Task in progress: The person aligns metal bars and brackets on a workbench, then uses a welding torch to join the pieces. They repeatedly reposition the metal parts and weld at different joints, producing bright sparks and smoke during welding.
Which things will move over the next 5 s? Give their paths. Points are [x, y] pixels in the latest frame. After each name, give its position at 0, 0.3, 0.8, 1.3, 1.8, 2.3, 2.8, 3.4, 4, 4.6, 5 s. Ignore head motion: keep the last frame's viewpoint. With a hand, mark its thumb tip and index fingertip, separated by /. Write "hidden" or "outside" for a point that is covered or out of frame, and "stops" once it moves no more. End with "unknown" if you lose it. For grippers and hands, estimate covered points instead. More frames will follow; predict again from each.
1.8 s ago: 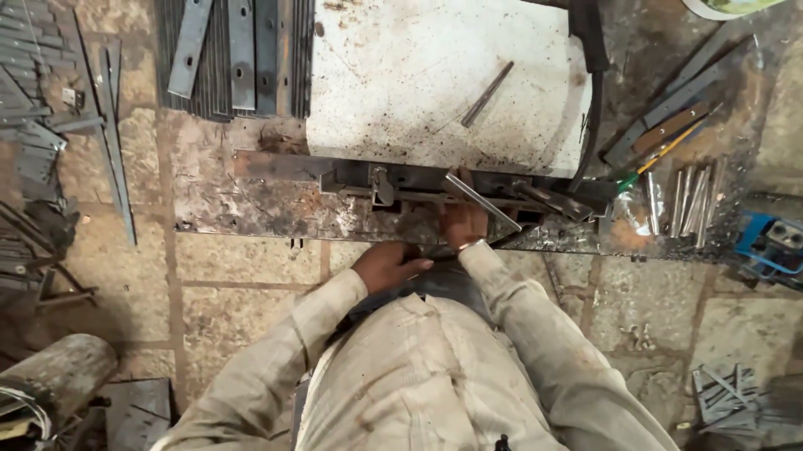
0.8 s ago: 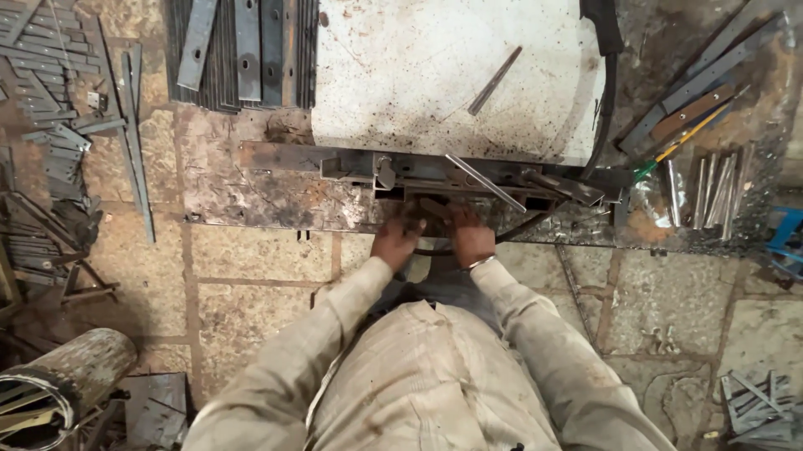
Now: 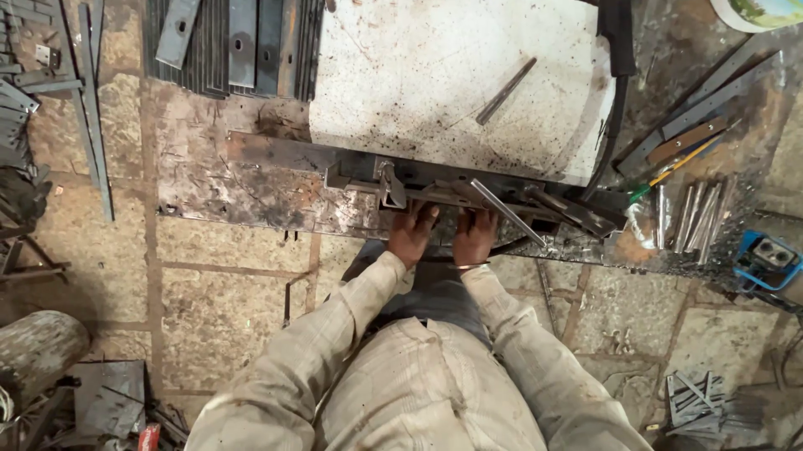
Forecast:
black welding torch with cable: [617, 38] [617, 38] [617, 38] [617, 38] [617, 38] [617, 38] [617, 38] [617, 38] [615, 31] [777, 79] outside
shiny steel vise handle: [506, 210] [506, 210] [506, 210] [506, 210] [497, 231] [487, 231] [475, 215] [506, 228] [490, 192] [501, 200] [509, 206]
left hand: [435, 210]/[431, 192] [438, 209]/[432, 189] [439, 207]/[435, 197] [436, 211]/[431, 197] [421, 239]/[423, 220] [395, 236]/[395, 223] [396, 235]/[398, 222] [465, 270]/[454, 234] [514, 210]/[484, 179] [512, 223]/[507, 171] [510, 228]/[530, 181]
right hand: [464, 209]/[471, 197] [467, 207]/[473, 193] [468, 206]/[470, 195] [471, 220]/[478, 209] [451, 340]/[486, 271] [485, 246]/[501, 208] [473, 219]/[479, 186] [635, 170]/[654, 151] [595, 64]/[614, 46] [765, 100]/[730, 106] outside

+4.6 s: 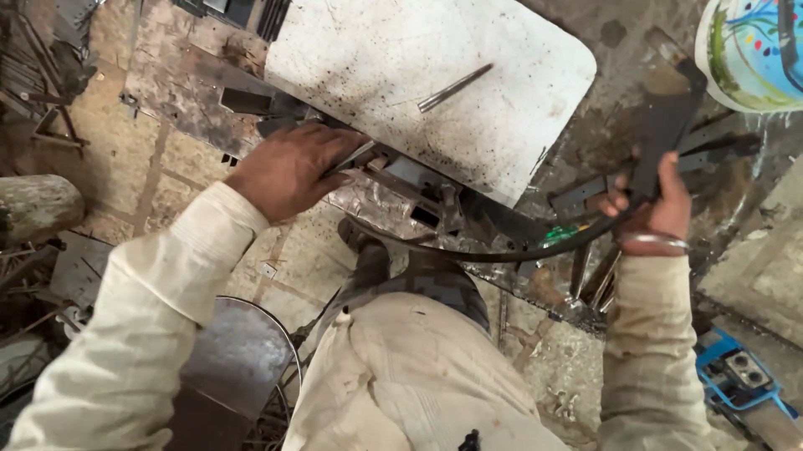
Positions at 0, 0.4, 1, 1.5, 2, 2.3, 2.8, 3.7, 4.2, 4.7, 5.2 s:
black welding torch with cable: [662, 132] [717, 226] [717, 226] [695, 206] [675, 219] [474, 156] [414, 144] [398, 146] stops
shiny steel vise handle: [351, 158] [352, 165] [380, 193] [327, 157] stops
left hand: [350, 180]/[361, 131] [345, 184]/[380, 148] [382, 205]/[361, 165] [445, 301]/[447, 245] [358, 270]/[348, 283] [416, 286]/[393, 292] [421, 265]/[407, 279] [413, 252]/[392, 270] [414, 259]/[394, 276] stops
right hand: [671, 159]/[641, 158] [761, 265]/[688, 236] [720, 210]/[695, 224] [746, 184]/[686, 156] [673, 104]/[654, 106] [484, 161]/[495, 155] [417, 150]/[438, 132] [403, 153]/[422, 132] stops

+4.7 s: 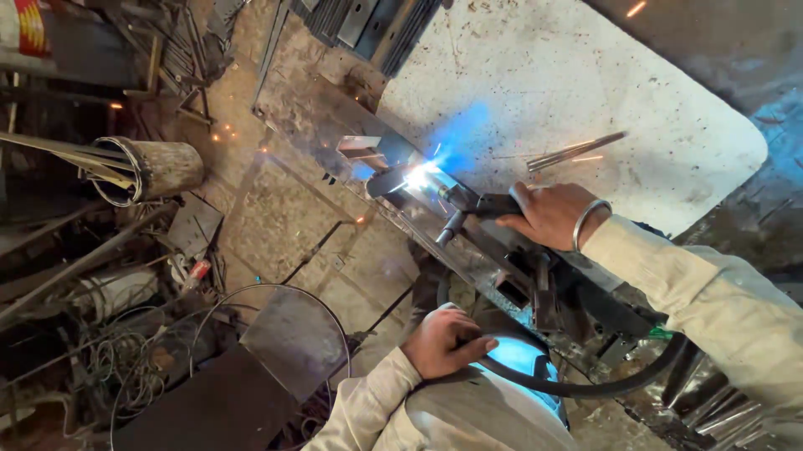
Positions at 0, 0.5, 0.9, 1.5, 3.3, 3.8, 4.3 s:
black welding torch with cable: [497, 204] [497, 204] [497, 202] [498, 201] outside hidden hidden
left hand: [493, 347]/[471, 353] [495, 348]/[469, 352] [494, 346]/[464, 350] [493, 344]/[472, 346] [466, 313]/[450, 318] [451, 312]/[464, 296] [403, 283]/[419, 280]
right hand: [503, 223]/[525, 195] [505, 221]/[528, 194] [503, 221]/[527, 196] [504, 220]/[527, 190] outside unknown

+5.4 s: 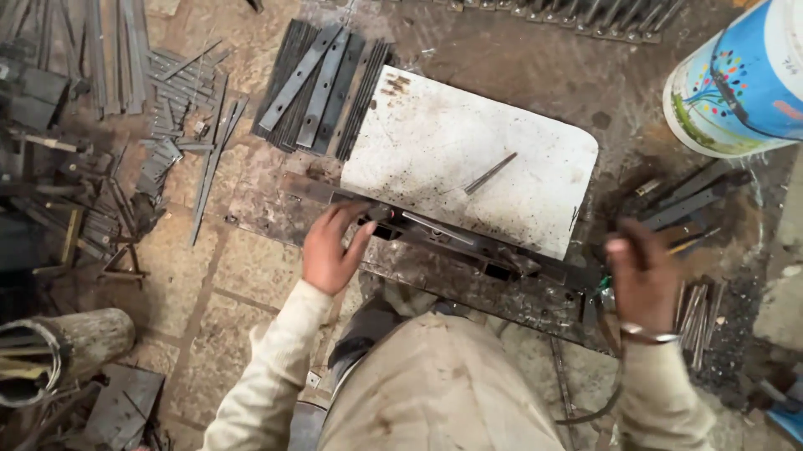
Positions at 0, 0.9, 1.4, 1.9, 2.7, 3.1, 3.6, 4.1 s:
shiny steel vise handle: [439, 228] [393, 221] [440, 214] [417, 219] [444, 229] stops
small metal spacer block: hidden hidden hidden hidden [445, 257] [433, 265] [512, 313] hidden
left hand: [370, 227]/[364, 208] [373, 220]/[381, 206] [366, 219]/[380, 207] [368, 214]/[380, 202] [367, 219]/[378, 188] [367, 223]/[374, 192] [383, 221]/[379, 195] [386, 217]/[378, 194]
right hand: [609, 244]/[620, 228] [412, 259]/[402, 245] [430, 237]/[467, 212] [483, 257]/[473, 241] [437, 250]/[456, 246] [430, 278]/[446, 276] [504, 297]/[523, 296] [519, 262]/[546, 252]

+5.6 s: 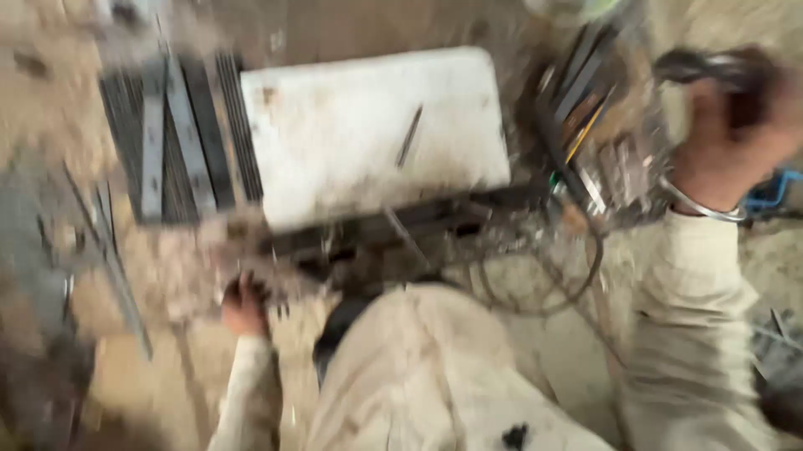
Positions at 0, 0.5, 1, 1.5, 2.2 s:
long dark metal clamp bracket: [703, 68] [508, 254] [504, 248] [499, 241] hidden
left hand: [243, 279]/[249, 279] [295, 268]/[285, 261] [339, 254]/[325, 251] [337, 250]/[326, 248] [333, 250]/[322, 254]
right hand: [607, 148]/[626, 131] [508, 244]/[508, 250] [539, 213]/[541, 198] [444, 173]/[437, 153] [583, 164]/[590, 161]

